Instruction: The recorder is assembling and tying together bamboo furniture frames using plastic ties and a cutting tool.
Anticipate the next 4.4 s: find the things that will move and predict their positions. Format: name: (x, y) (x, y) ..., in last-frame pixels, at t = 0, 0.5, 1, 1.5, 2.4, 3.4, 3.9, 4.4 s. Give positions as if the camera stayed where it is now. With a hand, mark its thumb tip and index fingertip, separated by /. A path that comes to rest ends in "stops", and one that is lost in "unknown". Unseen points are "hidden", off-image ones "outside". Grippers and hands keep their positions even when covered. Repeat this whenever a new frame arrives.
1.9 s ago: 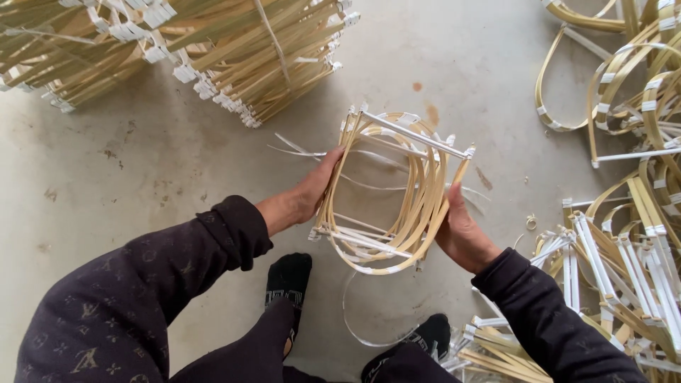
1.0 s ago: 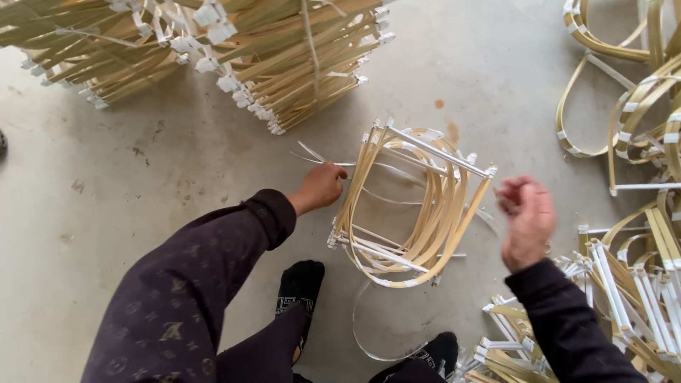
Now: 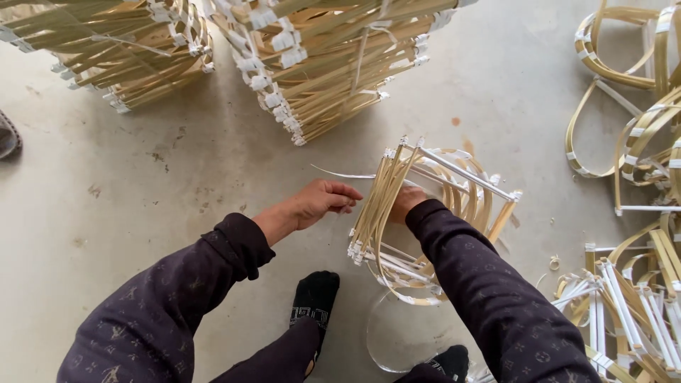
white plastic tie strip: (364, 200) (411, 212) (388, 205) (402, 208) (398, 204) (395, 192) (398, 177) (398, 180)
left hand: (347, 201)/(357, 197) (343, 191)/(350, 190) (372, 196)/(380, 188) (396, 207)/(405, 206) (393, 210)/(399, 205) (377, 182)/(381, 196) (384, 171)/(383, 183) (391, 174)/(392, 179)
right hand: (384, 209)/(385, 200) (412, 211)/(394, 198) (396, 210)/(396, 201) (403, 217)/(401, 208) (391, 205)/(395, 201) (411, 186)/(405, 188) (408, 175)/(405, 177) (388, 183)/(386, 175)

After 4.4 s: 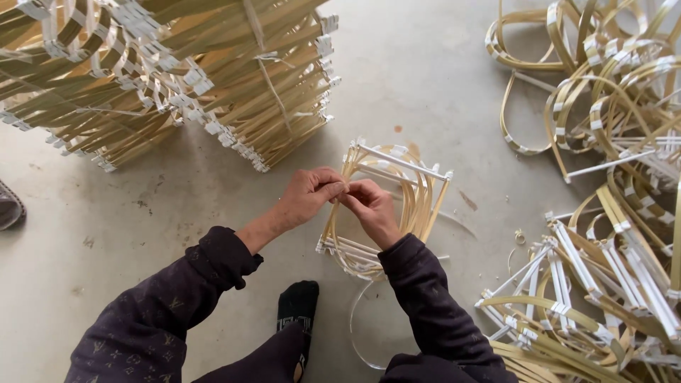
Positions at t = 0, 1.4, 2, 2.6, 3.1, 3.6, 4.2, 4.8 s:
white plastic tie strip: (455, 221) (455, 221) (455, 221) (455, 221) (455, 221) (455, 221) (455, 221) (397, 204)
left hand: (342, 187)/(346, 191) (336, 197)/(337, 195) (334, 198)/(336, 195) (336, 198)/(336, 197) (340, 203)/(335, 200) (338, 202)/(334, 198) (333, 202)/(329, 204) (379, 229)/(378, 216)
right hand: (344, 196)/(342, 190) (341, 204)/(342, 196) (348, 196)/(341, 197) (344, 203)/(342, 199) (350, 197)/(340, 199) (350, 199)/(342, 196) (349, 189)/(356, 190) (475, 166)/(476, 161)

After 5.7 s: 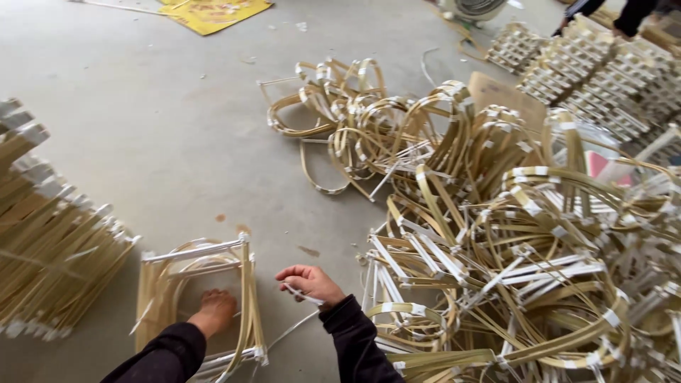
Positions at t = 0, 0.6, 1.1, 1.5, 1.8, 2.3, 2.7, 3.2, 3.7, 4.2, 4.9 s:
white plastic tie strip: (300, 294) (304, 268) (261, 294) (274, 299) (264, 303) (281, 281) (282, 296) (273, 291) (273, 286) (270, 291) (272, 297)
left hand: (225, 312)/(229, 308) (239, 311)/(235, 309) (232, 304)/(230, 305) (270, 314)/(273, 303) (273, 314)/(275, 307) (276, 309)/(278, 305) (279, 285)/(281, 292) (274, 300)/(280, 299) (270, 304)/(270, 304) (254, 289)/(266, 299) (256, 306)/(263, 315)
right hand: (288, 282)/(281, 281) (309, 263)/(308, 258) (280, 285)/(280, 282) (282, 300)/(281, 297) (269, 304)/(267, 295) (291, 262)/(292, 249) (289, 297)/(284, 281) (281, 290)/(275, 288) (277, 273)/(280, 275) (272, 275)/(278, 279) (284, 279)/(282, 284)

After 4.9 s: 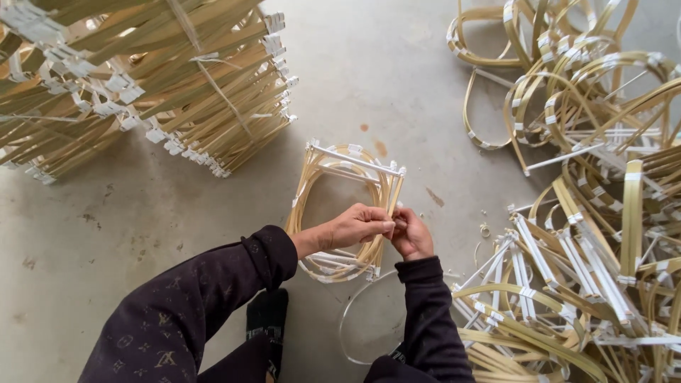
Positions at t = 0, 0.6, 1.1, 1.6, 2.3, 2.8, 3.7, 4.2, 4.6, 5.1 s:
bundle of U-shaped bamboo frames: (346, 211) (346, 211) (346, 211) (346, 211) (346, 211) (346, 211) (346, 211) (363, 221) (353, 226) (345, 221)
white plastic tie strip: (298, 197) (298, 197) (298, 197) (298, 197) (298, 197) (298, 197) (298, 197) (322, 206) (292, 234) (294, 236)
white plastic tie strip: (395, 220) (422, 208) (427, 211) (423, 211) (428, 217) (408, 218) (403, 212) (400, 228) (402, 241) hidden
left hand: (390, 225)/(391, 235) (417, 206)/(413, 213) (417, 210)/(416, 214) (414, 219)/(415, 207) (407, 217)/(405, 216) (403, 214)/(401, 213) (400, 223)/(398, 212) (321, 217)/(318, 170) (366, 278)/(375, 211) (382, 304)/(409, 250)
right hand: (400, 206)/(397, 210) (428, 213)/(426, 212) (428, 216)/(426, 209) (413, 217)/(413, 215) (420, 216)/(417, 214) (411, 222)/(408, 216) (407, 213)/(407, 206) (407, 231)/(408, 209) (418, 250)/(417, 228) (414, 250)/(404, 242)

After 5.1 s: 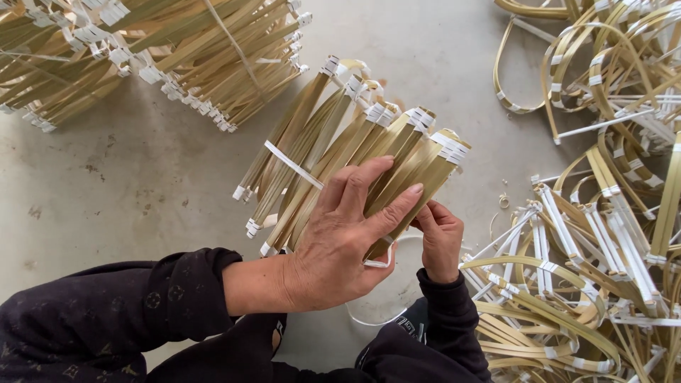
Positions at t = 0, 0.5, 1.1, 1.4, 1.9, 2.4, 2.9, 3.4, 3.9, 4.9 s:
bundle of U-shaped bamboo frames: (351, 165) (361, 162) (351, 173) (363, 163) (378, 165) (365, 164) (364, 160) (366, 160) stops
white plastic tie strip: (293, 165) (312, 158) (322, 154) (320, 148) (313, 136) (308, 144) stops
white plastic tie strip: hidden hidden hidden hidden (410, 201) (403, 196) (397, 197) (421, 190) (403, 183) hidden
left hand: (386, 250)/(421, 189) (395, 259)/(445, 204) (385, 244)/(424, 194) (393, 260)/(448, 203) (325, 143)/(340, 105) (394, 214)/(398, 175) (391, 214)/(402, 176) (389, 213)/(401, 175) (393, 220)/(384, 163) (326, 160)/(326, 145)
right hand: (423, 204)/(413, 196) (414, 210)/(402, 205) (398, 219)/(395, 210) (418, 221)/(416, 204) (431, 208)/(440, 177) (414, 194)/(413, 181) (407, 192)/(403, 191) (453, 185)/(449, 176) (481, 191)/(489, 177) (411, 172)/(408, 163)

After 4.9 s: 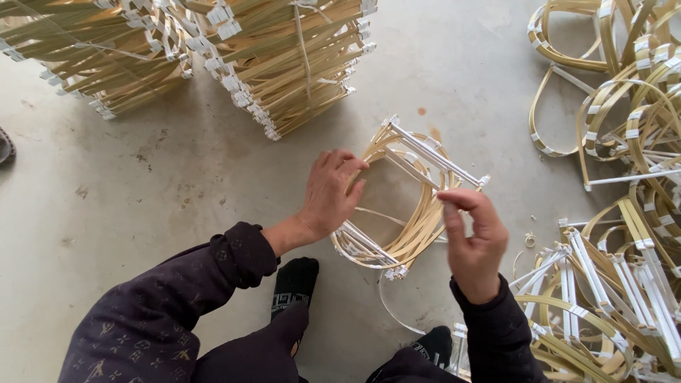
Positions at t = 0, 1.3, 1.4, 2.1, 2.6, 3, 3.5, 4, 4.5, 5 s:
bundle of U-shaped bamboo frames: (404, 197) (395, 208) (398, 212) (420, 236) (404, 224) stops
U-shaped bamboo frame with white crossbar: hidden hidden hidden (434, 230) (390, 326) (379, 329) (379, 318) (415, 308) (422, 322) (391, 289)
left hand: (361, 183)/(362, 170) (373, 221)/(355, 200) (388, 248)/(373, 228) (398, 196)/(423, 166) (316, 381)/(330, 359) (300, 307)/(304, 268) (341, 290)/(352, 259) (365, 274)/(357, 284) (383, 275)/(370, 275) (343, 280)/(346, 294)
right hand: (447, 206)/(445, 197) (455, 193)/(435, 183) (453, 185)/(433, 178) (462, 227)/(460, 188) outside/(406, 364) outside (409, 314)/(412, 296) (447, 269)/(440, 258) (482, 348)/(456, 334) (419, 330)/(415, 322)

